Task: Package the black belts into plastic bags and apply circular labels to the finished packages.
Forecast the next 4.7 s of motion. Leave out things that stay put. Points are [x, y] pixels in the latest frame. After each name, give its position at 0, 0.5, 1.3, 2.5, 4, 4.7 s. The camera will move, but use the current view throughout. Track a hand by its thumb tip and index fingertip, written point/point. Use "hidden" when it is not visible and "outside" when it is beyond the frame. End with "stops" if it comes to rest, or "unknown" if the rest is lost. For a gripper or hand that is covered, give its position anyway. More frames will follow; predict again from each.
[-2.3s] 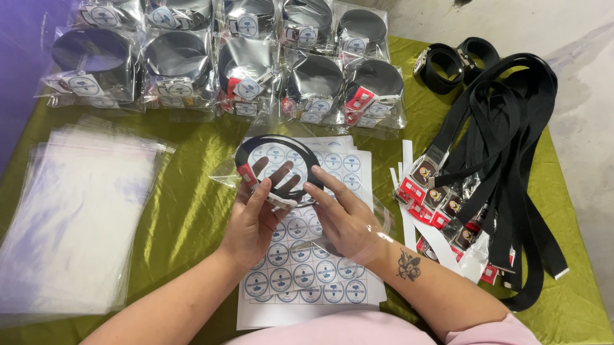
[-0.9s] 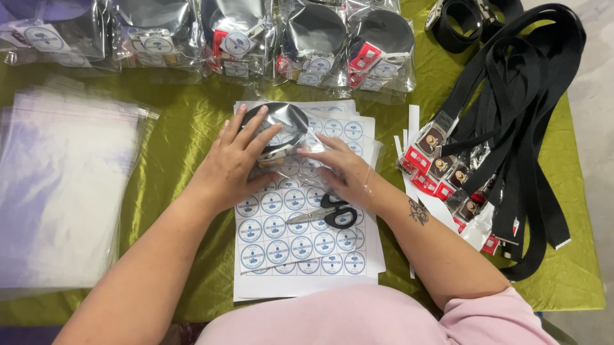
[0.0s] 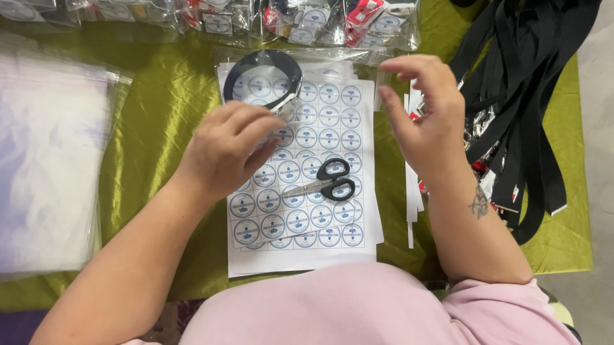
black-handled scissors: [322, 184] [341, 169] [446, 77] [354, 152] [311, 203] [311, 203]
sheet of round blue labels: [288, 203] [299, 201] [335, 66] [229, 98] [228, 89] [233, 91]
left hand: [280, 142]/[278, 127] [286, 184]/[287, 149] [295, 148]/[258, 79] [251, 149]/[253, 128] [266, 167]/[270, 189] [268, 168]/[269, 188]
right hand: [380, 92]/[385, 69] [360, 179]/[355, 162] [393, 99]/[410, 92] [326, 165]/[340, 149] [319, 236]/[308, 223] [318, 234]/[309, 222]

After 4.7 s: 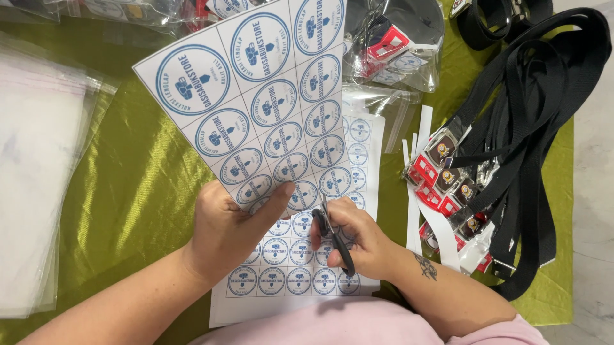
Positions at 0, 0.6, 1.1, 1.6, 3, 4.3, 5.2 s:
sheet of round blue labels: [264, 110] [261, 104] [255, 109] [265, 116] [291, 136] [293, 148] [287, 188]
left hand: [287, 189]/[284, 208] [286, 189]/[284, 205] [291, 194]/[283, 189] [296, 198]/[288, 195] [307, 208]/[295, 214] [312, 219]/[302, 222] [301, 198]/[295, 174]
right hand: [331, 260]/[315, 242] [323, 252]/[325, 244] [317, 244]/[323, 242] [319, 246]/[325, 241] [322, 240]/[333, 235] [327, 239]/[336, 232] [321, 241]/[327, 236]

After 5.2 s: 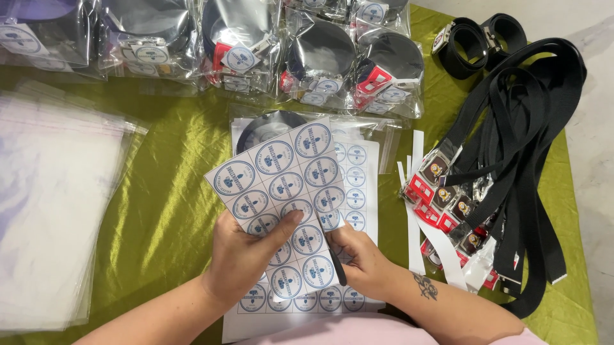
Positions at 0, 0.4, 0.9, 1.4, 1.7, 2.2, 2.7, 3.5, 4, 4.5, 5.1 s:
sheet of round blue labels: [286, 209] [286, 207] [298, 224] [296, 221] [293, 217] [291, 231] [298, 238] [294, 239] [300, 258] [299, 251] [296, 256]
left hand: [298, 217]/[293, 196] [297, 216]/[290, 195] [310, 225]/[305, 200] [308, 224]/[304, 203] [291, 222]/[282, 206] [297, 215]/[293, 204] [302, 217]/[299, 200] [294, 209]/[294, 200] [304, 218]/[300, 213] [301, 218]/[300, 209] [294, 218]/[302, 199]
right hand: [322, 260]/[329, 255] [326, 254]/[339, 256] [327, 255]/[335, 254] [329, 252]/[335, 253] [327, 252]/[343, 255] [323, 256]/[333, 255] [323, 256]/[321, 250] [324, 257]/[337, 256] [326, 256]/[337, 257] [328, 253]/[341, 255] [321, 255]/[342, 254]

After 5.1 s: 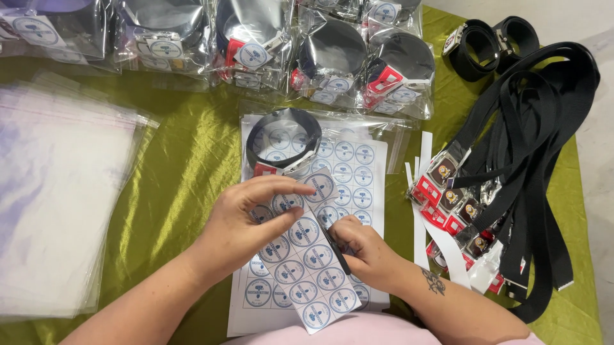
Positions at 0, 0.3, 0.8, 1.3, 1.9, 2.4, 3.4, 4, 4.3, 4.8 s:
black-handled scissors: [333, 244] [335, 245] [338, 248] [337, 247] [337, 245] [336, 245] [330, 241] [340, 224] [356, 216] [351, 224]
strip of round blue labels: hidden hidden hidden hidden hidden hidden [325, 203] [223, 191] [300, 214] [289, 204]
left hand: [302, 212]/[311, 194] [306, 220]/[318, 187] [310, 222]/[321, 189] [314, 228]/[324, 187] [317, 230]/[327, 185] [318, 235]/[329, 189] [311, 213]/[314, 179] [187, 167]/[175, 159] [318, 221]/[316, 175] [295, 192]/[296, 195]
right hand: [326, 251]/[347, 251] [329, 253]/[347, 251] [334, 251]/[348, 253] [330, 253]/[349, 252] [333, 249]/[351, 252] [330, 250]/[349, 252] [325, 253]/[348, 253] [328, 242]/[337, 241] [340, 239]/[341, 233] [329, 242]/[334, 245]

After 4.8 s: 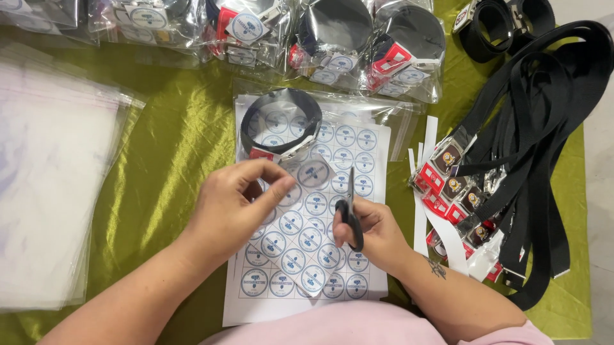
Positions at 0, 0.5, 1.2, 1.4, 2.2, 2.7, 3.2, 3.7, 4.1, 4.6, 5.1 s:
black-handled scissors: [350, 211] [336, 236] [335, 243] [333, 239] [331, 239] [331, 240] [331, 240] [335, 221] [332, 222] [328, 212] [328, 212]
strip of round blue labels: [286, 190] [293, 192] [303, 207] [302, 206] [294, 207] [294, 221] [294, 221] [271, 210] [245, 244] stops
single round blue label: hidden hidden hidden hidden hidden hidden [325, 202] [309, 179] [317, 197] [427, 125] [330, 134]
left hand: [293, 178]/[293, 180] [287, 186]/[291, 168] [299, 199]/[304, 178] [299, 199]/[303, 178] [299, 207]/[319, 190] [305, 223]/[328, 195] [306, 225]/[330, 197] [302, 203]/[312, 171] [305, 203]/[316, 174] [274, 160]/[260, 96] [262, 165]/[258, 99]
right hand: [328, 230]/[333, 232] [332, 263]/[325, 257] [333, 265]/[324, 259] [327, 261]/[326, 256] [318, 259]/[336, 253] [319, 265]/[332, 256] [318, 262]/[336, 254] [336, 238]/[351, 226] [338, 234]/[344, 212] [431, 130]/[430, 126] [340, 139]/[333, 132]

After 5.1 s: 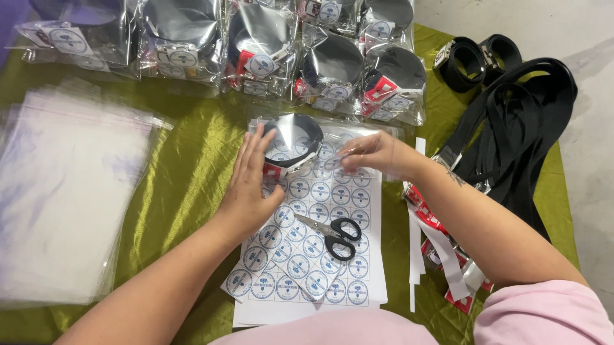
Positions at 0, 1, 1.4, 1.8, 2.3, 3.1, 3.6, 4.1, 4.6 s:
coiled black belt in clear plastic bag: [291, 147] [296, 151] [295, 149] [296, 148] [296, 146] [325, 151] [320, 203] [307, 190] [304, 194]
single round blue label: [336, 161] [317, 176] [300, 183] [289, 181] hidden hidden hidden hidden hidden
left hand: [275, 188]/[274, 131] [279, 194]/[279, 137] [278, 194]/[279, 136] [279, 192]/[282, 135] [285, 162]/[263, 122] [280, 159]/[272, 138] [280, 171]/[282, 162] [276, 177]/[272, 170] [272, 179]/[270, 182]
right hand: [345, 165]/[338, 159] [328, 174]/[321, 173] [328, 175]/[302, 184] [326, 175]/[293, 181] [403, 180]/[397, 174] [380, 151]/[378, 151] [392, 166]/[388, 166] [373, 169]/[373, 166] [365, 175]/[367, 167]

